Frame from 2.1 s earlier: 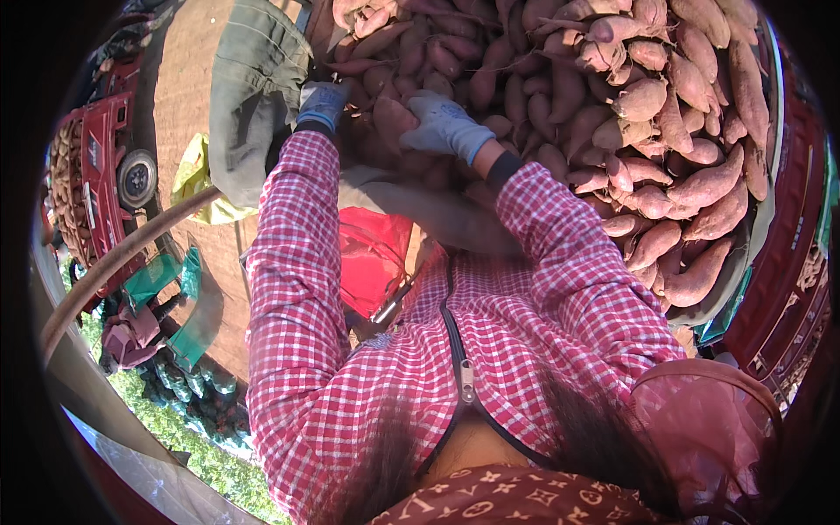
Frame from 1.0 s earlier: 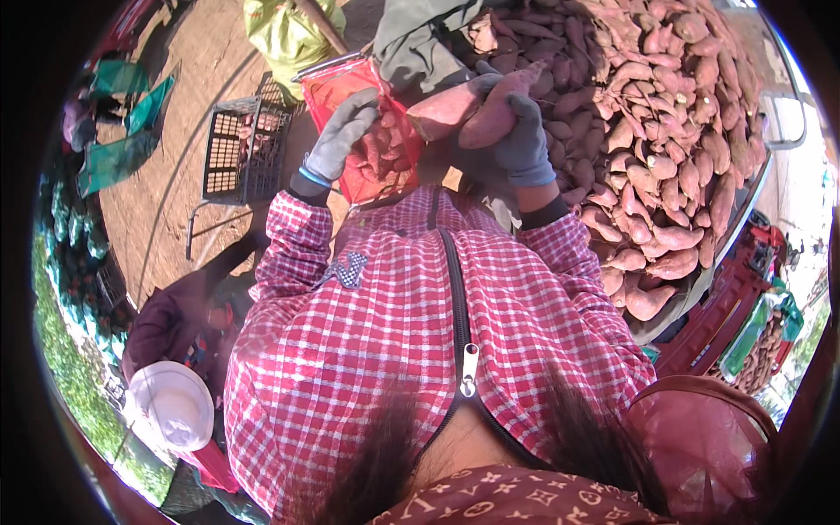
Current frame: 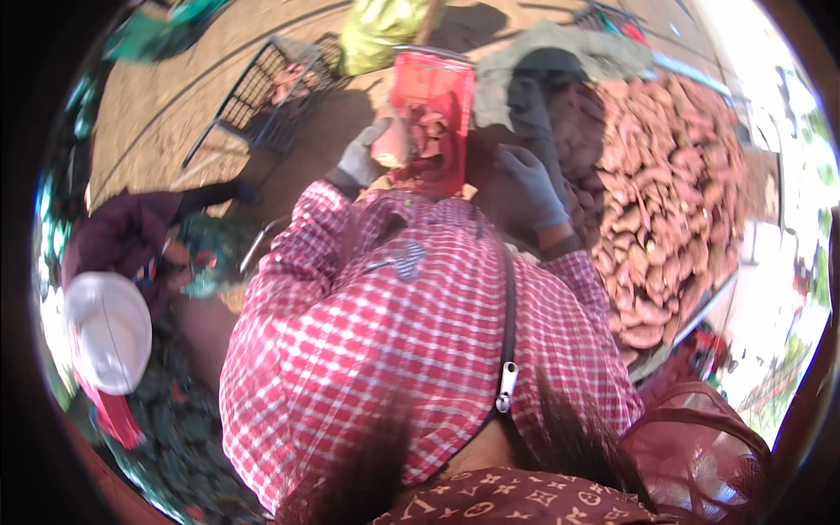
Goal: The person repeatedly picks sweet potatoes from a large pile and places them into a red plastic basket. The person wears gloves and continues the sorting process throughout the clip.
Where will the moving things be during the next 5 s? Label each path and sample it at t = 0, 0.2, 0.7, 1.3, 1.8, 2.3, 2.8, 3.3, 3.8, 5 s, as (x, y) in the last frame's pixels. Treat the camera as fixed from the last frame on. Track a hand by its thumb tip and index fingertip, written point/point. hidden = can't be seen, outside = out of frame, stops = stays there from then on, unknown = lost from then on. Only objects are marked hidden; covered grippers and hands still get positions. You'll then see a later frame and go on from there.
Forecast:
plump pink sweet potato: (391, 139) (434, 126) (557, 116) hidden hidden hidden hidden hidden hidden hidden
left hand: (381, 119)/(404, 123) (424, 124)/(439, 121) (566, 125)/(560, 108) (559, 218)/(564, 204) (540, 214)/(544, 194) (541, 207)/(539, 191) (542, 211)/(541, 197) (541, 218)/(547, 200) (540, 213)/(543, 199) (541, 211)/(546, 193)
right hand: (504, 153)/(498, 149) (502, 163)/(497, 155) (598, 279)/(606, 273) (612, 260)/(620, 262) (589, 246)/(594, 244) (580, 233)/(585, 234) (606, 186)/(628, 179) (652, 220)/(673, 230) (656, 214)/(680, 216) (636, 239)/(643, 232)

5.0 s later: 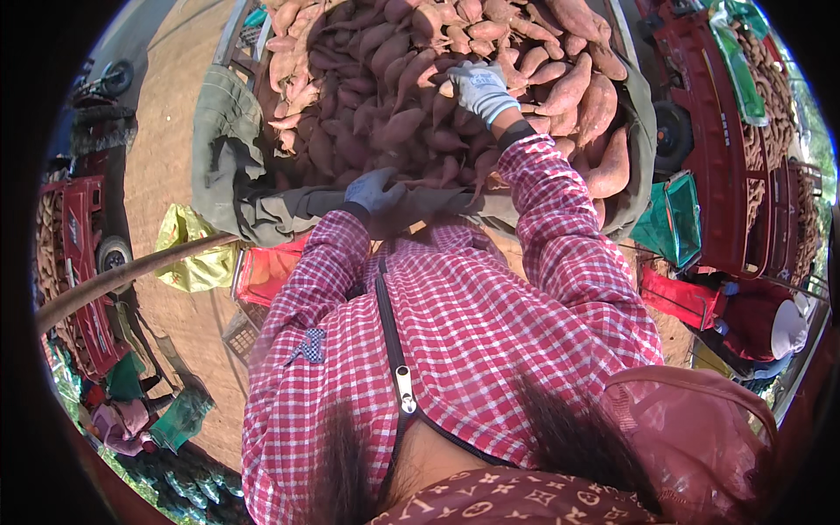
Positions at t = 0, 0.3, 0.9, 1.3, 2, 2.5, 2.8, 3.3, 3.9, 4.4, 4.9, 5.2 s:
thick oval sweet potato: (396, 127) (373, 107) (333, 143) (253, 259) hidden hidden hidden hidden hidden hidden hidden hidden
pointed pink sweet potato: hidden hidden (381, 102) (280, 237) (326, 163) (313, 163) (270, 170) hidden hidden hidden hidden hidden
left hand: (401, 186)/(392, 172) (390, 132)/(383, 114) (332, 145)/(344, 123) (235, 261)/(229, 241) (299, 177)/(317, 160) (302, 156)/(308, 139) (284, 180)/(263, 150) (278, 293)/(274, 273) (261, 295)/(269, 283) (335, 153)/(337, 144) (384, 130)/(368, 108) (344, 107)/(345, 98)
right hand: (457, 88)/(452, 77) (379, 105)/(390, 90) (375, 106)/(375, 70) (322, 213)/(305, 185) (346, 173)/(326, 139) (445, 94)/(443, 73) (454, 103)/(459, 69) (450, 41)/(459, 28) (342, 203)/(334, 190) (383, 156)/(378, 137) (406, 162)/(401, 149) (425, 126)/(414, 102)

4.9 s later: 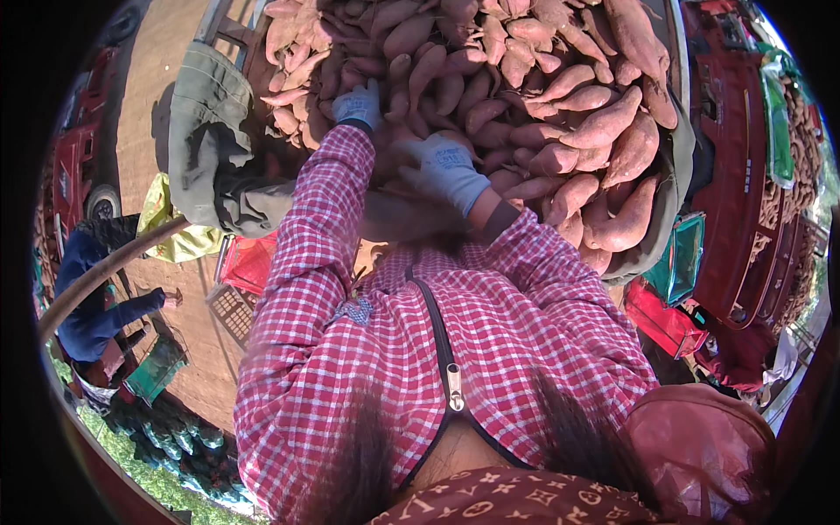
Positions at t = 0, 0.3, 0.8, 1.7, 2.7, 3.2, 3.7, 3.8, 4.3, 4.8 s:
oval pink sweet potato: hidden (340, 89) (286, 168) hidden hidden hidden hidden hidden hidden hidden
tapered sweet potato: hidden (429, 109) (326, 183) hidden hidden hidden hidden hidden hidden hidden
stout reddish sweet potato: hidden hidden hidden (423, 110) (366, 157) (367, 153) (358, 156) (359, 156) (356, 158) (353, 160)
left hand: (386, 116)/(371, 86) (339, 93)/(343, 77) (265, 178)/(300, 139) (291, 213)/(301, 197) (365, 143)/(369, 138) (366, 145)/(368, 139) (358, 145)/(359, 138) (356, 146)/(357, 139) (354, 147)/(355, 139) (350, 155)/(354, 142)
right hand: (405, 170)/(401, 151) (432, 146)/(423, 111) (434, 136)/(445, 130) (416, 121)/(414, 83) (468, 139)/(466, 131) (489, 119)/(485, 109) (479, 98)/(484, 88) (480, 70)/(489, 70) (465, 89)/(490, 79) (428, 98)/(478, 72)

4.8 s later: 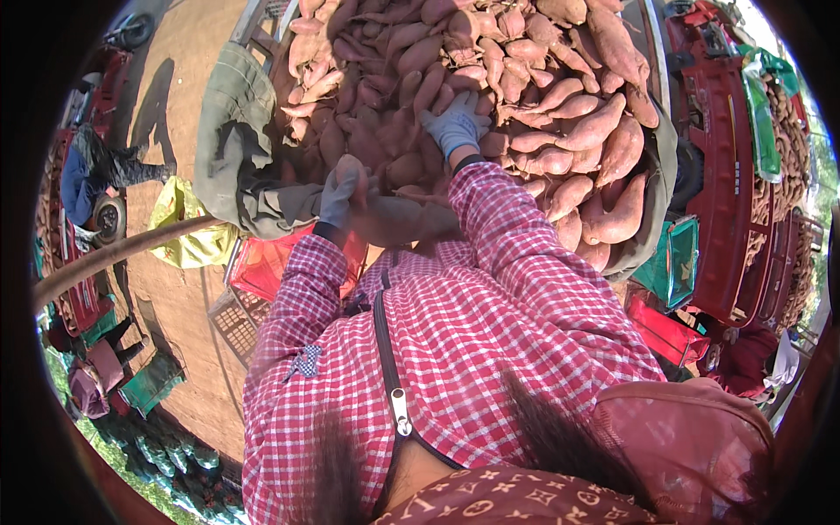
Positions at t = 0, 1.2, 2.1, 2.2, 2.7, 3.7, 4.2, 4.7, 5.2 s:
stout reddish sweet potato: (350, 177) (351, 180) (353, 180) (350, 179) (354, 160) hidden hidden hidden hidden
slender sweet potato: (466, 76) (405, 98) (411, 111) (405, 115) (399, 135) hidden hidden hidden hidden
tapered reddish sweet potato: hidden hidden hidden hidden hidden hidden (398, 99) (379, 146) (370, 143)
left hand: (348, 172)/(351, 160) (351, 172)/(351, 161) (350, 173)/(351, 162) (348, 173)/(350, 162) (343, 153)/(346, 143) (278, 229)/(284, 215) (376, 136)/(376, 128) (371, 131)/(378, 117) (340, 122)/(358, 109)
right hand: (422, 116)/(470, 90) (421, 102)/(444, 95) (418, 105)/(419, 110) (412, 95)/(421, 106) (403, 120)/(406, 101) (407, 124)/(414, 115) (392, 112)/(405, 93) (421, 80)/(446, 69) (365, 117)/(369, 121)

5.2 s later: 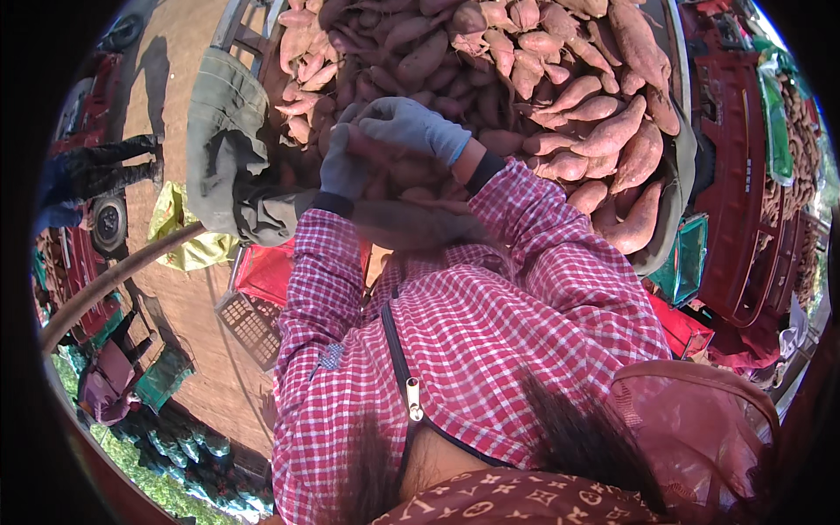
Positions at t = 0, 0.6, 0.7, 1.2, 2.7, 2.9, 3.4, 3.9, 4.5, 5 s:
bunch of sweet potatoes: hidden hidden hidden (441, 80) (326, 168) (292, 239) hidden hidden hidden hidden
small slim sweet potato: hidden (407, 108) (407, 108) (412, 108) (339, 199) (305, 263) hidden hidden hidden hidden
sweet potato with curved tail: hidden hidden hidden hidden hidden hidden hidden hidden (422, 53) (363, 131)
oblong sweet potato: hidden hidden hidden hidden hidden hidden hidden hidden (388, 82) (329, 138)
left hand: (336, 127)/(356, 109) (375, 128)/(363, 115) (398, 127)/(369, 104) (414, 132)/(396, 110) (358, 174)/(340, 160) (333, 253)/(288, 232) (299, 259)/(289, 248) (397, 147)/(397, 128) (379, 106)/(389, 88) (297, 122)/(339, 84)
right hand: (363, 122)/(368, 124) (439, 23)/outside (438, 32)/(434, 4) (435, 71)/(438, 57) (344, 171)/(337, 155) (296, 242)/(293, 229) (375, 179)/(380, 158) (474, 74)/(490, 53) (419, 79)/(431, 41) (392, 27)/(397, 2)

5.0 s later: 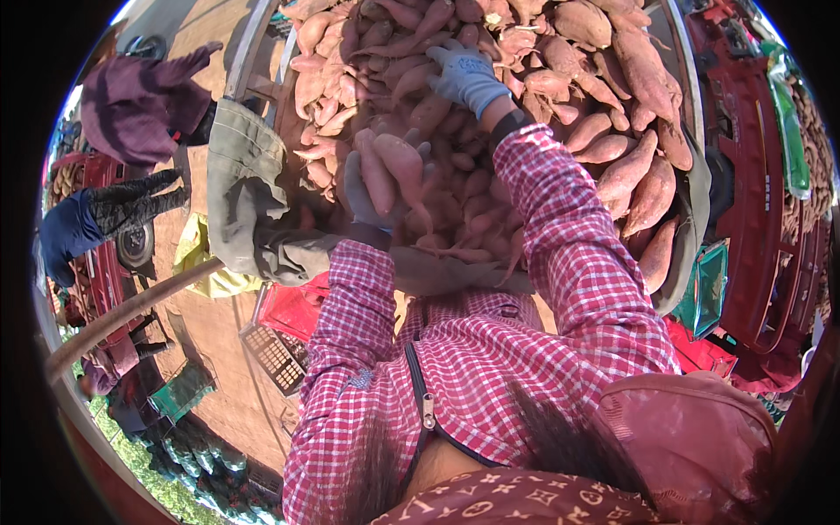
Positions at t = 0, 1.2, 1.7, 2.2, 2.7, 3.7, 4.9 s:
sweet potato with curved tail: (403, 168) (308, 302) hidden hidden hidden hidden hidden
oblong sweet potato: (374, 172) (301, 323) hidden hidden hidden hidden hidden
pair of long sweet potatoes: hidden hidden hidden hidden (384, 116) (305, 279) hidden
left hand: (348, 155)/(384, 126) (274, 321)/(277, 292) (296, 320)/(304, 308) (300, 307)/(304, 286) (394, 189)/(352, 148) (292, 291)/(311, 257) (324, 330)/(327, 319)
right hand: (427, 79)/(429, 57) (403, 143)/(403, 106) (326, 254)/(315, 231) (421, 69)/(419, 61) (394, 154)/(381, 124) (412, 85)/(391, 82) (405, 161)/(381, 126)

